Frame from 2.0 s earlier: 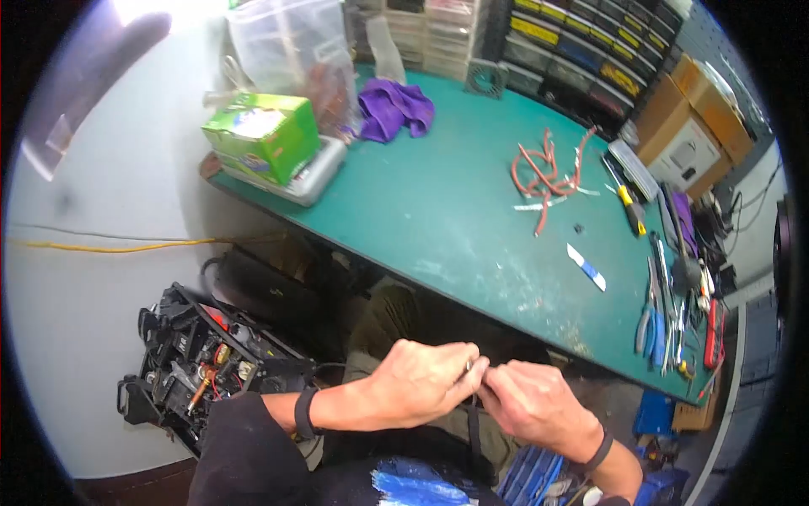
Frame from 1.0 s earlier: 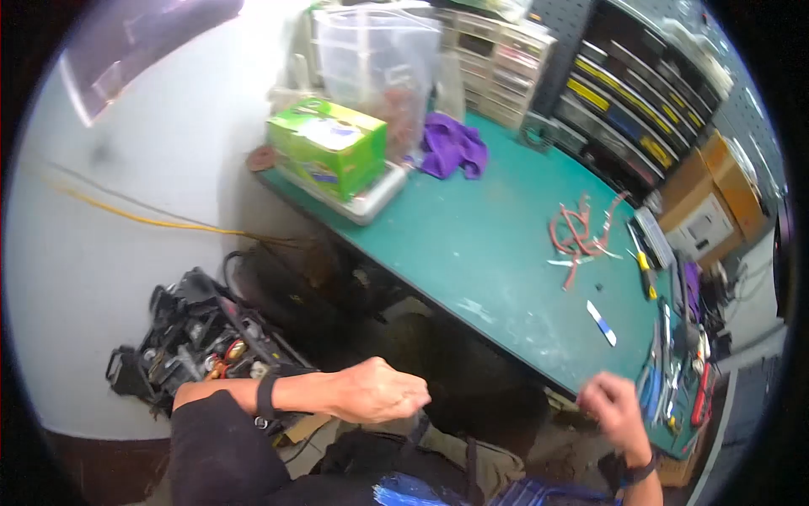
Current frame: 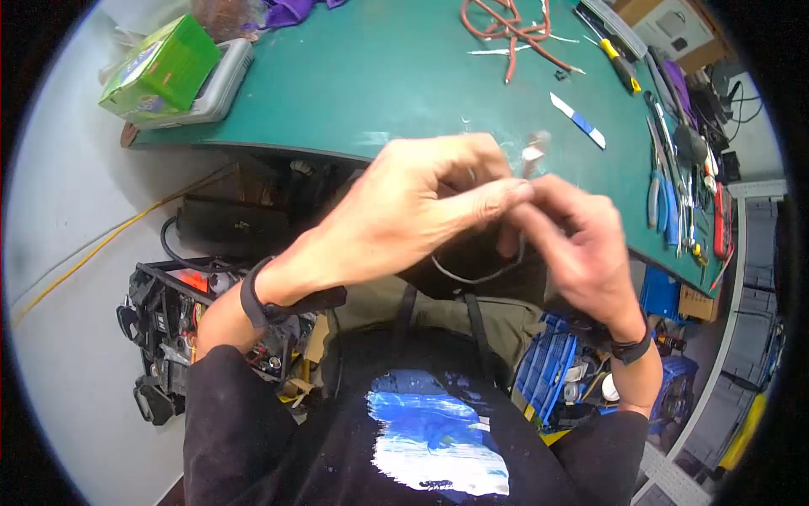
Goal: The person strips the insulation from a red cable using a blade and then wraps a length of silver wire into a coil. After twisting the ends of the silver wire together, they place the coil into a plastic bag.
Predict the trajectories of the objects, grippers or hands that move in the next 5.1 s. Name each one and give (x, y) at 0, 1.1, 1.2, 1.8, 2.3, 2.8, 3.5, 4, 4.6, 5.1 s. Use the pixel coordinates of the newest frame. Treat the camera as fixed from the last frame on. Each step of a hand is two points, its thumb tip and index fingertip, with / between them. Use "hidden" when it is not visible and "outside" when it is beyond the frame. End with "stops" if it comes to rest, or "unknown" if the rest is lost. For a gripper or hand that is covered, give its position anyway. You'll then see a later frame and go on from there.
silver wire with ring terminal: (480, 277) (498, 294) (497, 291) (539, 290) (554, 299) (555, 303) (588, 327) (539, 341) (561, 315) (514, 271)
left hand: (514, 191)/(500, 209) (492, 270)/(487, 246) (493, 274)/(493, 245) (515, 281)/(565, 261) (535, 299)/(583, 265) (535, 312)/(540, 269) (486, 367)/(492, 350) (506, 337)/(510, 303) (509, 333)/(535, 316) (488, 259)/(482, 223)
right hand: (513, 210)/(505, 210) (553, 289)/(541, 279) (546, 283)/(539, 267) (553, 282)/(548, 260) (559, 284)/(552, 257) (614, 294)/(585, 283) (652, 327)/(631, 312) (574, 335)/(560, 323) (587, 290)/(612, 266) (551, 273)/(535, 246)

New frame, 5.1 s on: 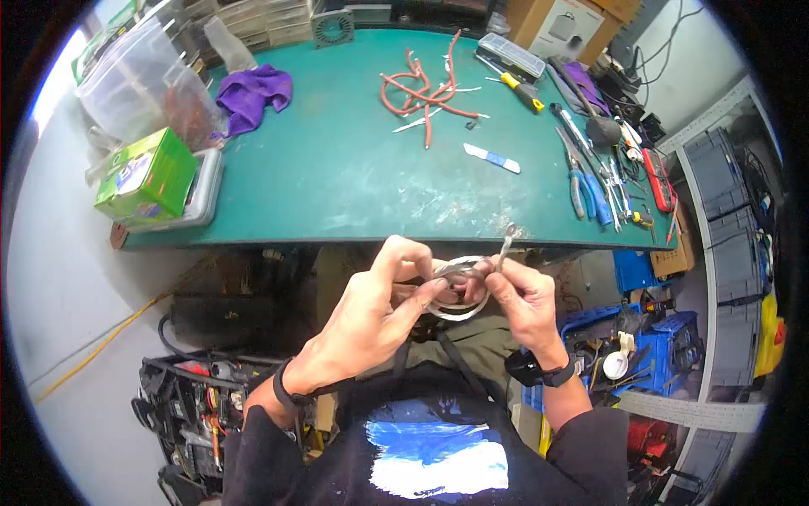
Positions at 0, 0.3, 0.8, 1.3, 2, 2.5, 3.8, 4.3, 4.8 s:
silver wire with ring terminal: (456, 288) (454, 299) (499, 294) (505, 294) (541, 319) (487, 316) (459, 319) stops
left hand: (434, 285)/(423, 262) (429, 288)/(420, 270) (467, 329)/(465, 267) (472, 297)/(481, 284) (515, 315)/(521, 301) (480, 321)/(464, 273) (451, 318)/(484, 289) (441, 301)/(463, 272) (458, 306)/(457, 295)
right hand: (486, 282)/(470, 268) (487, 298)/(469, 307) (549, 290)/(523, 271) (543, 304)/(547, 278) (555, 308)/(547, 311) (500, 308)/(493, 307) (473, 312)/(460, 294) (465, 316)/(470, 282) (476, 306)/(469, 286)

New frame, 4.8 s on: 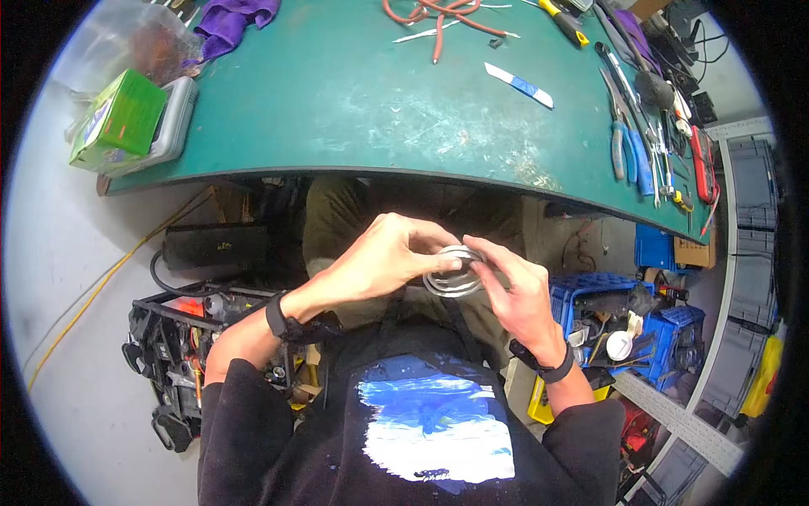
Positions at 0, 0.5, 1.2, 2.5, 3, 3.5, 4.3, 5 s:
silver wire with ring terminal: (453, 272) (459, 278) (439, 287) (500, 213) (497, 256) (469, 258) (470, 258) (525, 232)
left hand: (455, 262)/(457, 247) (453, 292)/(454, 250) (433, 274)/(439, 254) (480, 294)/(481, 260) (443, 250)/(445, 244) (437, 245)/(440, 213) (449, 264)/(449, 244) (428, 281)/(448, 256)
right hand: (478, 265)/(472, 240) (473, 261)/(469, 242) (463, 267)/(447, 265) (550, 207)/(545, 205) (515, 266)/(523, 252) (487, 271)/(492, 257) (489, 264)/(488, 260) (555, 231)/(556, 229)

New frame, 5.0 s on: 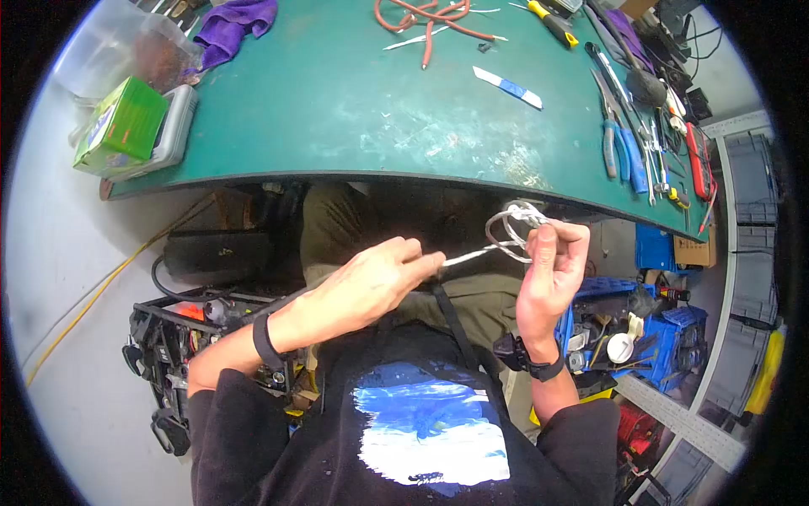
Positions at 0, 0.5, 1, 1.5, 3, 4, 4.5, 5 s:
silver wire with ring terminal: (514, 231) (447, 290) (451, 288) (431, 309) (400, 328) (430, 308) (424, 145) (449, 152)
left hand: (420, 282)/(438, 257) (405, 274)/(436, 266) (441, 282)/(437, 261) (413, 283)/(437, 286) (381, 298)/(418, 297) (379, 274)/(376, 303) (321, 99)/(329, 141) (360, 91)/(363, 127)
right hand: (544, 229)/(545, 227) (461, 269)/(461, 275) (456, 278)/(461, 277) (444, 303)/(462, 289) (410, 334)/(398, 314) (465, 269)/(435, 256) (544, 112)/(465, 73) (503, 126)/(470, 95)

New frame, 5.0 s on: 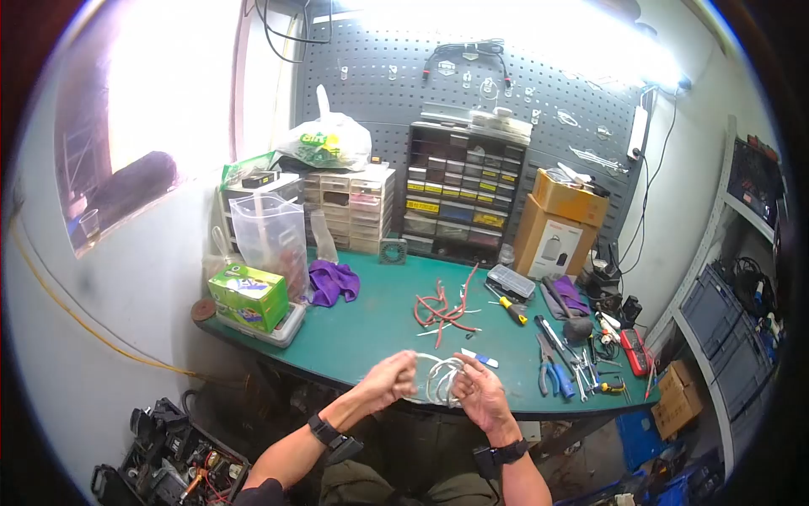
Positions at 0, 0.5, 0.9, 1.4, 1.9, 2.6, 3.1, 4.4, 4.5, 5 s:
silver wire with ring terminal: (442, 381) (437, 369) (431, 364) (433, 369) (433, 377) (436, 372) (428, 365) (418, 352) stops
left hand: (410, 352)/(409, 367) (355, 335)/(367, 346) (351, 328)/(365, 330) (434, 350)/(437, 346) (429, 357)/(437, 356) (435, 362)/(438, 360) (432, 367)/(428, 366) (414, 348)/(407, 346) stops
right hand: (464, 369)/(453, 357) (456, 356)/(451, 357) (446, 353)/(443, 349) (439, 351)/(436, 349) (438, 357)/(447, 353) (447, 350)/(444, 341) (441, 355)/(441, 348) (432, 383)/(428, 376) (434, 375)/(427, 371) (459, 360)/(437, 362)

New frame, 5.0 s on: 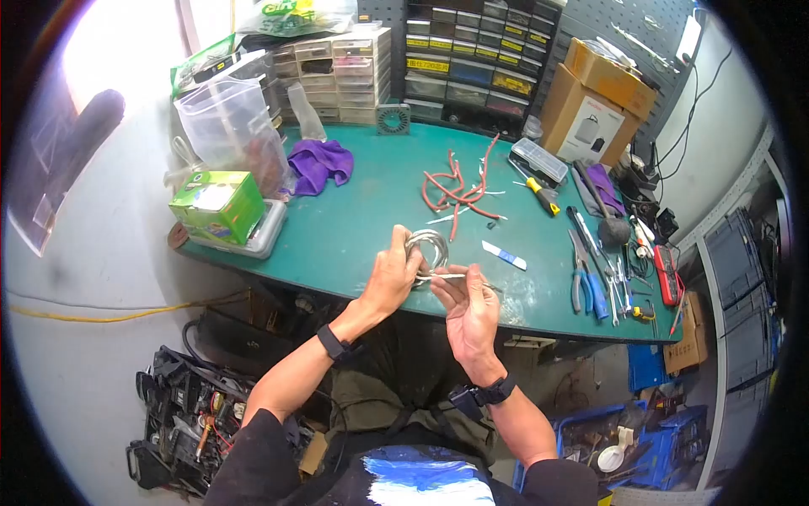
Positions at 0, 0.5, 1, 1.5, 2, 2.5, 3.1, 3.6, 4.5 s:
silver wire with ring terminal: (427, 254) (423, 250) (418, 266) (434, 289) (425, 293) (432, 257) (443, 252) (444, 272) (473, 251)
left hand: (418, 248)/(410, 240) (416, 245)/(410, 239) (405, 255)/(401, 244) (425, 282)/(427, 262) (420, 278)/(423, 263) (419, 248)/(421, 240) (433, 248)/(434, 245) (440, 275)/(438, 265) (445, 317)/(434, 280)
right hand: (482, 268)/(453, 269) (427, 283)/(421, 267) (472, 267)/(464, 258) (447, 253)/(441, 267) (469, 252)/(482, 256) (458, 294)/(453, 275) (454, 269)/(457, 271) (453, 275)/(458, 267) (482, 258)/(492, 262)

